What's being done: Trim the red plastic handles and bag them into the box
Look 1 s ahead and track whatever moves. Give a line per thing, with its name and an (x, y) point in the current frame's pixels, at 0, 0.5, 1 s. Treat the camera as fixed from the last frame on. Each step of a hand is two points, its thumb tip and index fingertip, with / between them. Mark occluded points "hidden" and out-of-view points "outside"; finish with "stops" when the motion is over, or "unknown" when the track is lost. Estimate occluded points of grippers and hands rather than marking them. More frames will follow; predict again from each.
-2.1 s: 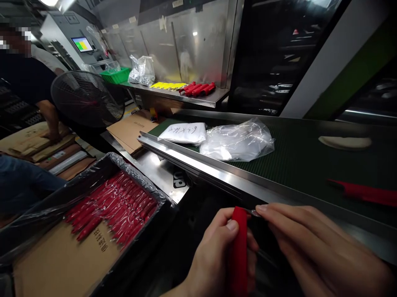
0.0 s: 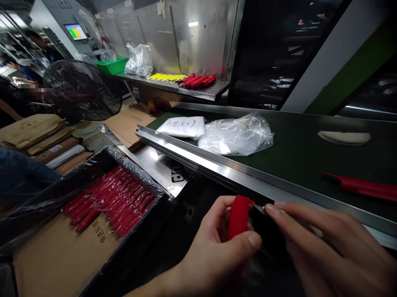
red plastic handle: (238, 224) (241, 228) (245, 232)
craft knife with cream handle: (261, 210) (261, 214) (295, 211)
left hand: (263, 239)/(247, 213) (267, 243)/(254, 221) (269, 252)/(264, 227)
right hand: (290, 235)/(269, 214) (293, 240)/(274, 218) (310, 241)/(304, 215)

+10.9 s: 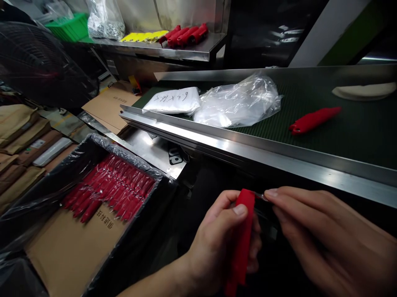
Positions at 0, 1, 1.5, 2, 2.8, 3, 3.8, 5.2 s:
red plastic handle: (240, 241) (237, 228) (234, 207) (234, 208) (250, 226) (248, 227) stops
craft knife with cream handle: (263, 197) (252, 222) (271, 230) (294, 239) (321, 195) (308, 199) (272, 199) (283, 201)
left hand: (244, 206)/(248, 208) (239, 194)/(244, 196) (236, 173)/(241, 176) (234, 173)/(239, 177) (286, 238)/(261, 207) (281, 236)/(259, 206) (277, 232)/(254, 203) (273, 236)/(260, 207)
right hand: (287, 220)/(268, 202) (278, 240)/(255, 225) unknown

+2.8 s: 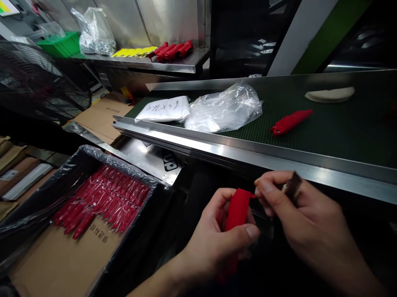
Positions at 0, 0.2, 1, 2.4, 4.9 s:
red plastic handle: (236, 223) (234, 223) (232, 222) (230, 222) (209, 203)
craft knife with cream handle: (292, 188) (283, 193) (254, 196) (263, 197) (235, 242)
left hand: (265, 230)/(246, 205) (260, 228)/(244, 204) (257, 225)/(240, 202) (252, 228)/(244, 204) (205, 177)/(220, 171)
right hand: (262, 181)/(257, 187) (272, 197)/(272, 173) (275, 219)/(255, 199) (283, 218)/(266, 199) (253, 252)/(234, 240)

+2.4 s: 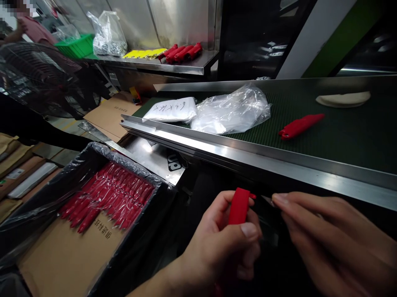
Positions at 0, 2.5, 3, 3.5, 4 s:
red plastic handle: (236, 224) (214, 204) (203, 200) (209, 199) (203, 200)
craft knife with cream handle: (270, 200) (240, 245) (344, 138) (315, 148) (315, 148)
left hand: (260, 231)/(251, 206) (211, 177)/(227, 172) (207, 175)/(210, 170) (217, 196)/(217, 191) (212, 196)/(213, 191)
right hand: (291, 223)/(275, 202) (258, 257)/(239, 243) (352, 156)/(336, 141) (243, 123)/(244, 122) (235, 116)/(239, 119)

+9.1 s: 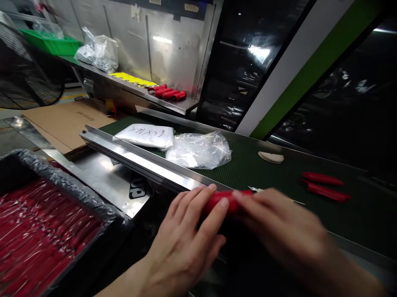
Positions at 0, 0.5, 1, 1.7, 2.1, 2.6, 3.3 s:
red plastic handle: (226, 202) (183, 260) (188, 252) (193, 244) (214, 256) (233, 264) (226, 257)
small clear plastic bag: hidden hidden (205, 159) (211, 264) (217, 292) (209, 279) (211, 275)
left hand: (208, 232)/(226, 205) (186, 273)/(188, 236) unknown
right hand: (253, 214)/(235, 193) (201, 166)/(203, 161) (208, 160)/(210, 158) (222, 253)/(222, 255) (218, 259)/(214, 251) outside (244, 293)/(240, 283)

